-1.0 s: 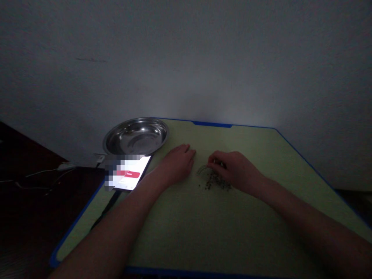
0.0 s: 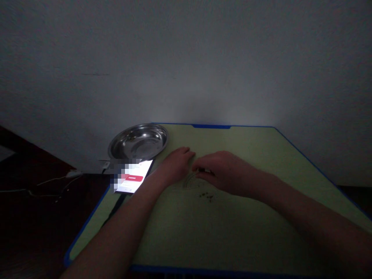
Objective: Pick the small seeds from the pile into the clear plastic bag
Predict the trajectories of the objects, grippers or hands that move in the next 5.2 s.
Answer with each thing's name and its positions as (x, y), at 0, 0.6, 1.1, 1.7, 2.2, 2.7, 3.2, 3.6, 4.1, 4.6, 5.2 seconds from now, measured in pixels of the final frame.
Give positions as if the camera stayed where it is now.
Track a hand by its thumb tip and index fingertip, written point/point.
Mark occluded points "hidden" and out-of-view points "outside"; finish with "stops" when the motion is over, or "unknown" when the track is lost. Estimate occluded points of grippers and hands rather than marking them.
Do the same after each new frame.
clear plastic protractor: (198, 181) (192, 194) (218, 196) (248, 207) (245, 201) (241, 204) (241, 209) (242, 213) (239, 213) (230, 198) (227, 225)
pile of small mixed seeds: (211, 179) (226, 169) (225, 169) (227, 172) stops
right hand: (198, 174)/(197, 176) (191, 182)/(183, 189) (218, 187)/(209, 188) (241, 197)/(236, 201) (239, 193)/(238, 198) (236, 194)/(235, 199) (235, 198)/(233, 203) (235, 202)/(235, 207) (233, 201)/(233, 207) (227, 189)/(226, 194) (222, 214)/(222, 218)

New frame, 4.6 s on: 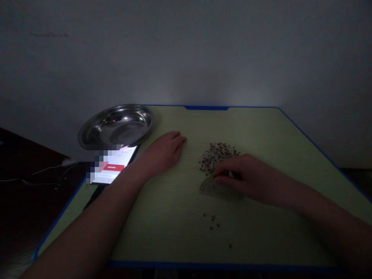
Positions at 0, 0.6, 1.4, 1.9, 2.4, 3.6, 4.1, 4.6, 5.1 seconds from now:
clear plastic protractor: (221, 188) (216, 217) (221, 239) (242, 156) (238, 140) (233, 149) (234, 149) (235, 150) (237, 149)
left hand: (181, 147)/(187, 139) (181, 147)/(187, 141) (182, 147)/(187, 140) (181, 148)/(186, 142) (181, 149)/(185, 146) (192, 148)/(170, 162) (186, 151)/(181, 153) (182, 153)/(181, 156) (187, 149)/(181, 158)
right hand: (218, 179)/(217, 183) (211, 206)/(211, 209) (214, 231)/(217, 234) (234, 139)/(236, 148) (241, 129)/(247, 138) (235, 136)/(240, 145) (236, 138)/(245, 149) stops

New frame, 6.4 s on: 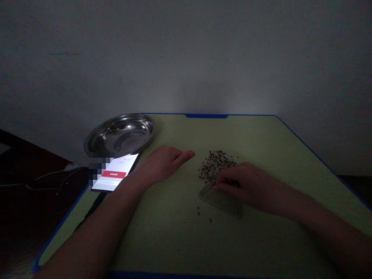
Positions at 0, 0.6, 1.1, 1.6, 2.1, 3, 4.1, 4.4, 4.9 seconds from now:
clear plastic protractor: (221, 200) (220, 199) (223, 211) (221, 220) (235, 220) (221, 212) (221, 215) (217, 188) (216, 184)
left hand: (195, 153)/(175, 170) (188, 158)/(184, 157) (191, 160)/(186, 154) (191, 161)/(188, 153) (190, 162)/(189, 151) (190, 159)/(187, 160) (183, 157)/(182, 156) (183, 154)/(182, 157) (187, 154)/(180, 160)
right hand: (218, 186)/(225, 194) (215, 187)/(223, 195) (212, 201)/(225, 208) (211, 211)/(222, 217) (221, 209)/(232, 218) (211, 201)/(224, 210) (212, 203)/(219, 208) (212, 178)/(217, 184) (211, 172)/(214, 178)

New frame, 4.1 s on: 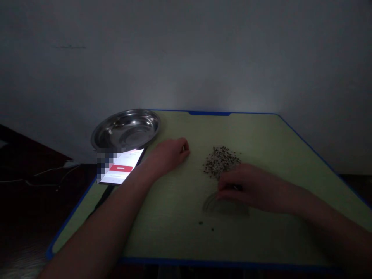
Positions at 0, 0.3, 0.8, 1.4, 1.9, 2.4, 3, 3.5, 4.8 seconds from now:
clear plastic protractor: (226, 206) (221, 181) (220, 177) (214, 239) (220, 244) (251, 162) (231, 170) (217, 164) (231, 154)
left hand: (188, 152)/(186, 151) (188, 150)/(185, 153) (191, 149)/(184, 156) (198, 149)/(183, 162) (195, 147)/(177, 159) (192, 143)/(179, 157) (193, 142)/(177, 158) (185, 150)/(184, 152) (189, 142)/(180, 156)
right hand: (217, 195)/(223, 199) (216, 172)/(221, 178) (215, 166)/(218, 172) (203, 224)/(210, 227) (208, 233)/(217, 237) (243, 149)/(250, 160) (226, 159)/(228, 166) (215, 153)/(211, 154) (228, 146)/(224, 148)

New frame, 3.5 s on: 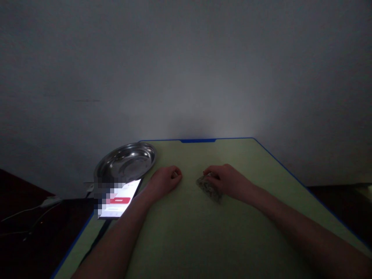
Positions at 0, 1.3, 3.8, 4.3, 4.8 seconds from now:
clear plastic protractor: (210, 188) (219, 178) (189, 194) (202, 211) (219, 198)
pile of small mixed seeds: (212, 187) (212, 185) (209, 193) (209, 205) (212, 192)
left hand: (181, 177)/(180, 179) (184, 170)/(177, 183) (173, 159)/(172, 173) (176, 158)/(172, 176) (176, 158)/(172, 176)
right hand: (207, 178)/(203, 179) (217, 171)/(213, 173) (185, 190)/(182, 189) (196, 203)/(195, 203) (214, 192)/(214, 195)

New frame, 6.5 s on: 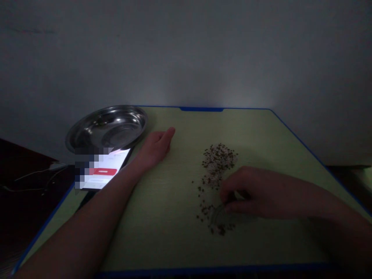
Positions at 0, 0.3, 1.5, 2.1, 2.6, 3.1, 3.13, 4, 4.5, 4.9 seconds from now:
clear plastic protractor: (232, 215) (231, 225) (241, 228) (229, 251) (225, 239) (227, 178) (227, 177) (225, 192) (228, 194) (227, 198)
left hand: (173, 129)/(166, 150) (173, 129)/(166, 149) (175, 130)/(168, 151) (176, 130)/(168, 151) (177, 130)/(168, 150) (177, 131)/(169, 152) (177, 132)/(169, 152) (181, 145)/(178, 146) (181, 145)/(179, 149) (180, 141)/(174, 153)
right hand: (227, 210)/(229, 211) (227, 218)/(227, 219) (235, 224)/(235, 223) (224, 250)/(226, 245) (218, 231)/(221, 231) (219, 174)/(217, 176) (220, 172)/(218, 174) (216, 184)/(216, 187) (219, 189)/(219, 192) (218, 193)/(221, 196)

